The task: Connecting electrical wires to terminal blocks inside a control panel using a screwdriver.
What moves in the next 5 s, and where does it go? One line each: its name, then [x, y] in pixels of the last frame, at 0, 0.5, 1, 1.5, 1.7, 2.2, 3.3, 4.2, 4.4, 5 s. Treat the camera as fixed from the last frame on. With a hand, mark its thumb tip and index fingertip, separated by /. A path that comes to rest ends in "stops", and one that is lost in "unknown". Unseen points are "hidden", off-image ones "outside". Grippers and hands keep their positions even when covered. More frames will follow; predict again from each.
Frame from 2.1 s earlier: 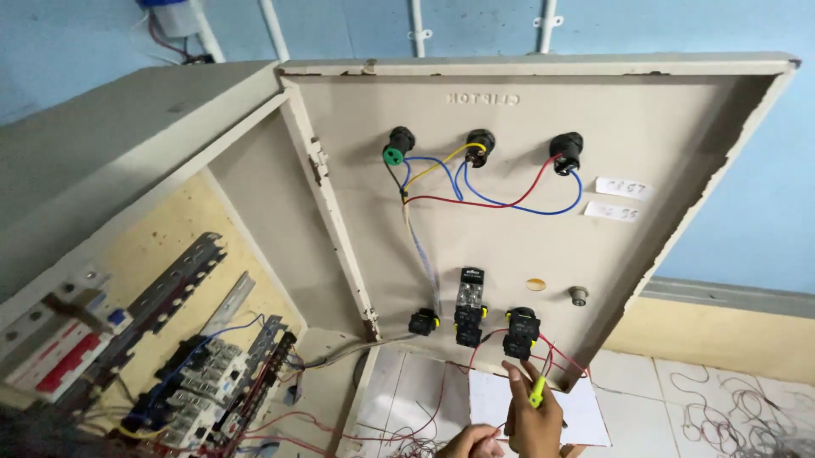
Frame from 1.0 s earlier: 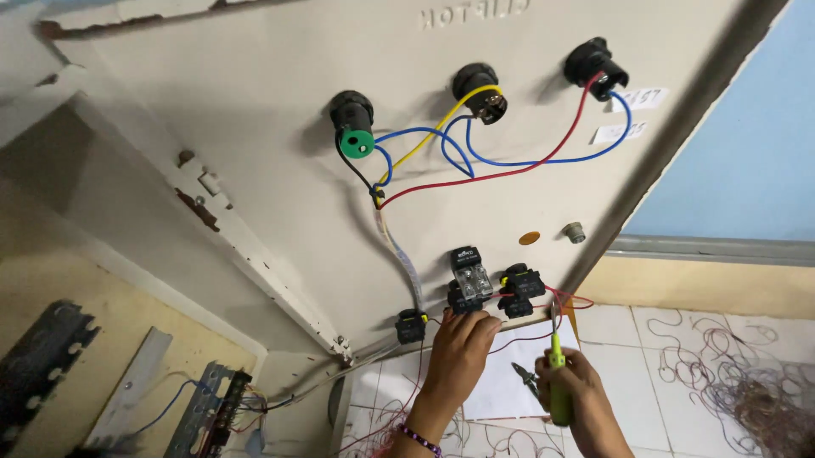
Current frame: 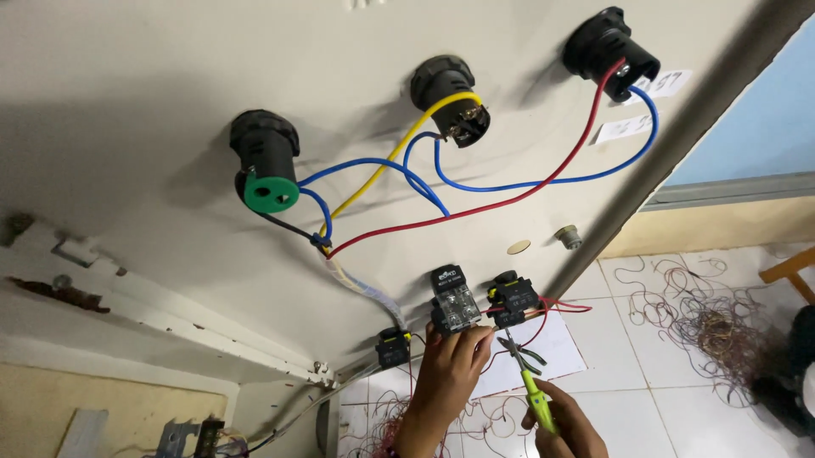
lime-green screwdriver: [532, 389] [549, 388] [544, 390] [544, 377] [543, 369] [529, 369] [523, 336] [521, 333] [527, 339] [517, 328]
thin red wire: [428, 335] [433, 331] [436, 330] [435, 329] [434, 323] [432, 322] [419, 307] stops
beige metal panel door: [388, 172] [400, 167] [391, 163] [385, 162] [384, 159] [382, 162] [367, 156] [370, 151] [370, 155] [365, 150]
left hand: [492, 337]/[491, 332] [495, 334]/[494, 334] [493, 334]/[495, 328] [491, 330]/[491, 327] [490, 327]/[490, 323] [487, 324]/[487, 323] [472, 309]/[469, 315] [475, 308]/[472, 312] stops
right hand: [546, 443]/[530, 385] [543, 412]/[557, 390] [553, 412]/[558, 406] [562, 394]/[556, 388] [546, 397]/[550, 387] [539, 373]/[507, 375] [520, 352]/[521, 348] [512, 341]/[516, 324] [526, 337]/[519, 337] [509, 343]/[510, 319]

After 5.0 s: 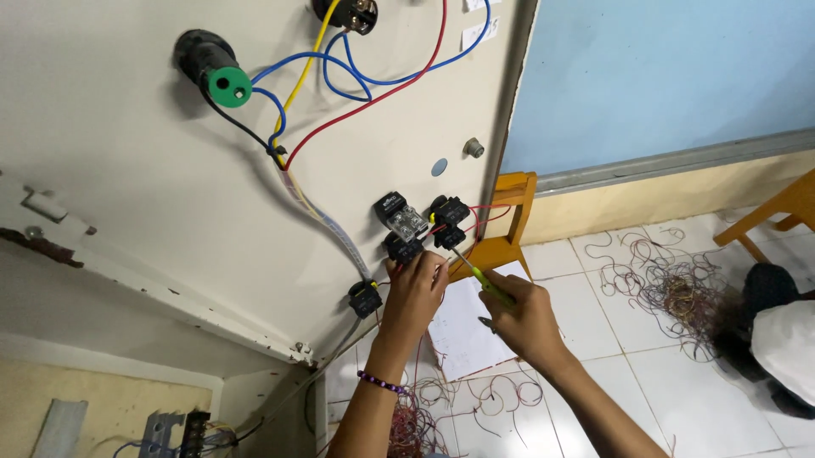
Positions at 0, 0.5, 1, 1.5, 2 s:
thin red wire: [395, 268] [392, 271] [394, 269] [397, 273] [437, 273]

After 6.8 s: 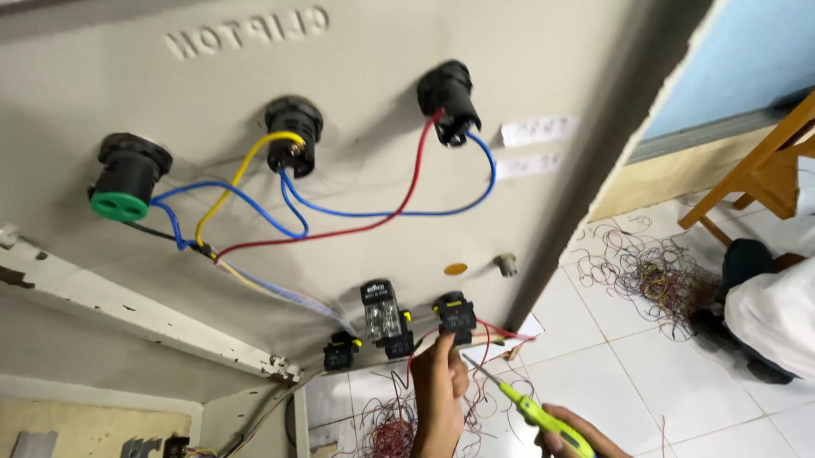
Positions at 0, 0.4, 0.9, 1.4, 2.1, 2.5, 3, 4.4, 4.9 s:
lime-green screwdriver: hidden [497, 366] [473, 346] [464, 333] [463, 327] [464, 325] [472, 337] [463, 293] [439, 261]
thin red wire: [410, 365] [408, 334] [406, 318] [411, 309] [407, 310] [409, 308] [411, 312] [398, 284] [378, 270]
beige metal panel door: [325, 197] [318, 182] [318, 168] [325, 160] [321, 159] [323, 159] [328, 159] [281, 152] [258, 146]
left hand: [455, 335]/[445, 368] [445, 301]/[435, 335] [440, 280]/[438, 317] [441, 278]/[445, 314] [437, 278]/[440, 317] [439, 279]/[444, 316] [442, 280]/[443, 316] [416, 303]/[422, 299] [401, 290]/[409, 285]

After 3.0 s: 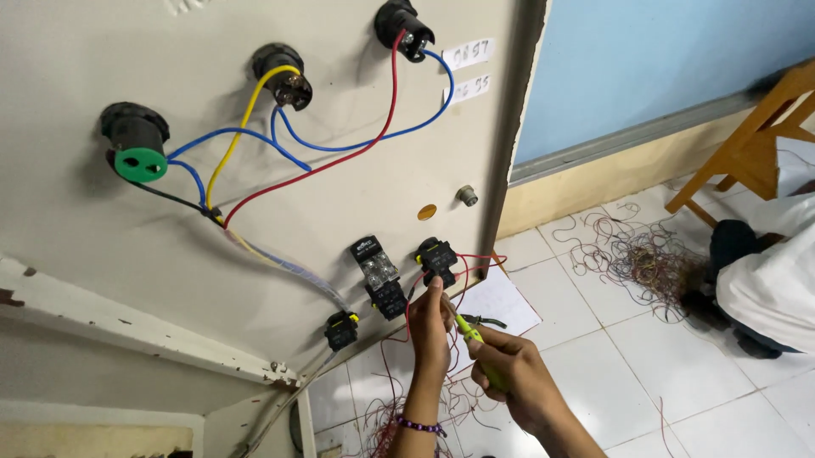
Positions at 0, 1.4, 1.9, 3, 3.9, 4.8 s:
lime-green screwdriver: [471, 336] [460, 292] [433, 261] [420, 248] [430, 251] [440, 248]
thin red wire: [409, 314] [394, 287] [373, 274] [368, 272] [358, 278] [360, 279]
beige metal panel door: [316, 165] [259, 164] [231, 158] [171, 249] stops
left hand: [437, 280]/[441, 317] [413, 305]/[419, 300] [397, 293]/[405, 287] [374, 273]/[373, 270] [364, 274]/[354, 266] [364, 270]/[357, 270]
right hand: [468, 347]/[463, 338] [489, 300]/[483, 296] [458, 258]/[458, 264] [433, 250]/[435, 245] [446, 257]/[446, 253] [459, 243]/[461, 248]

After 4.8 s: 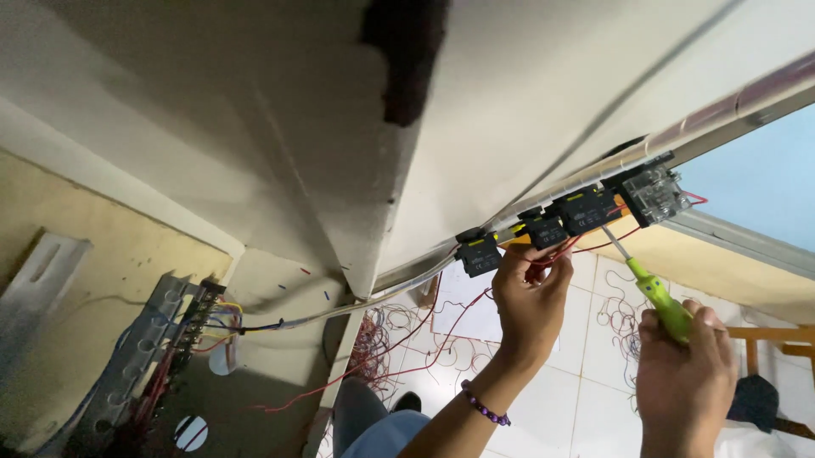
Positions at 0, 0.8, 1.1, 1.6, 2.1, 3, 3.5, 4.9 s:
left hand: [562, 253]/[559, 248] [561, 256]/[559, 253] [564, 253]/[560, 254] [565, 248]/[563, 263] [563, 248]/[560, 265] [567, 244]/[563, 271] [567, 245]/[563, 273] [580, 240]/[584, 235]
right hand: [693, 307]/[686, 314] [704, 311]/[693, 308] [681, 311]/[680, 308] [662, 319]/[682, 312] [653, 314]/[662, 306] [659, 311]/[665, 307] [672, 309]/[684, 312] [681, 319]/[698, 325]

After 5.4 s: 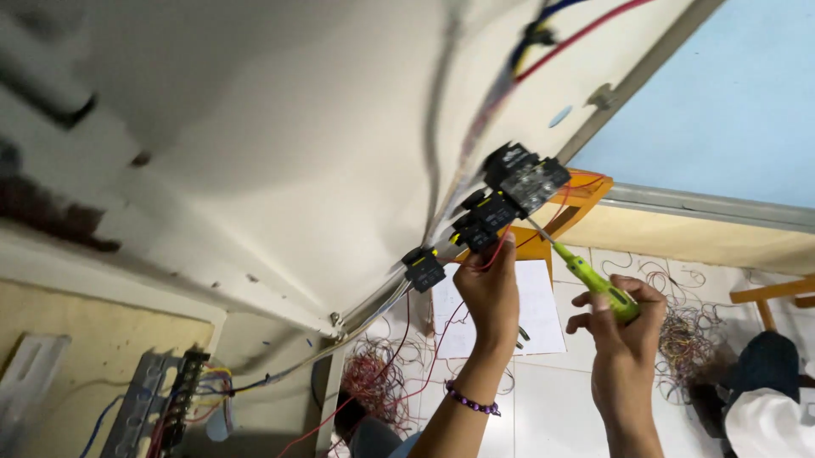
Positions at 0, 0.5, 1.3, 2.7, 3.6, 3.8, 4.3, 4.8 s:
lime-green screwdriver: [585, 272] [591, 270] [588, 264] [578, 260] [573, 253] [568, 249] [576, 267] [579, 266]
left hand: [509, 236]/[517, 247] [509, 237]/[515, 255] [511, 235]/[511, 228] [505, 231]/[507, 234] [519, 228]/[505, 233] [520, 232]/[511, 236] [519, 229]/[514, 233] [509, 231]/[509, 241]
right hand: [608, 294]/[619, 289] [620, 290]/[617, 289] [618, 282]/[611, 286] [594, 266]/[578, 281] [576, 247]/[584, 288] [572, 253]/[570, 272] [569, 245]/[561, 279] [567, 243]/[547, 267]

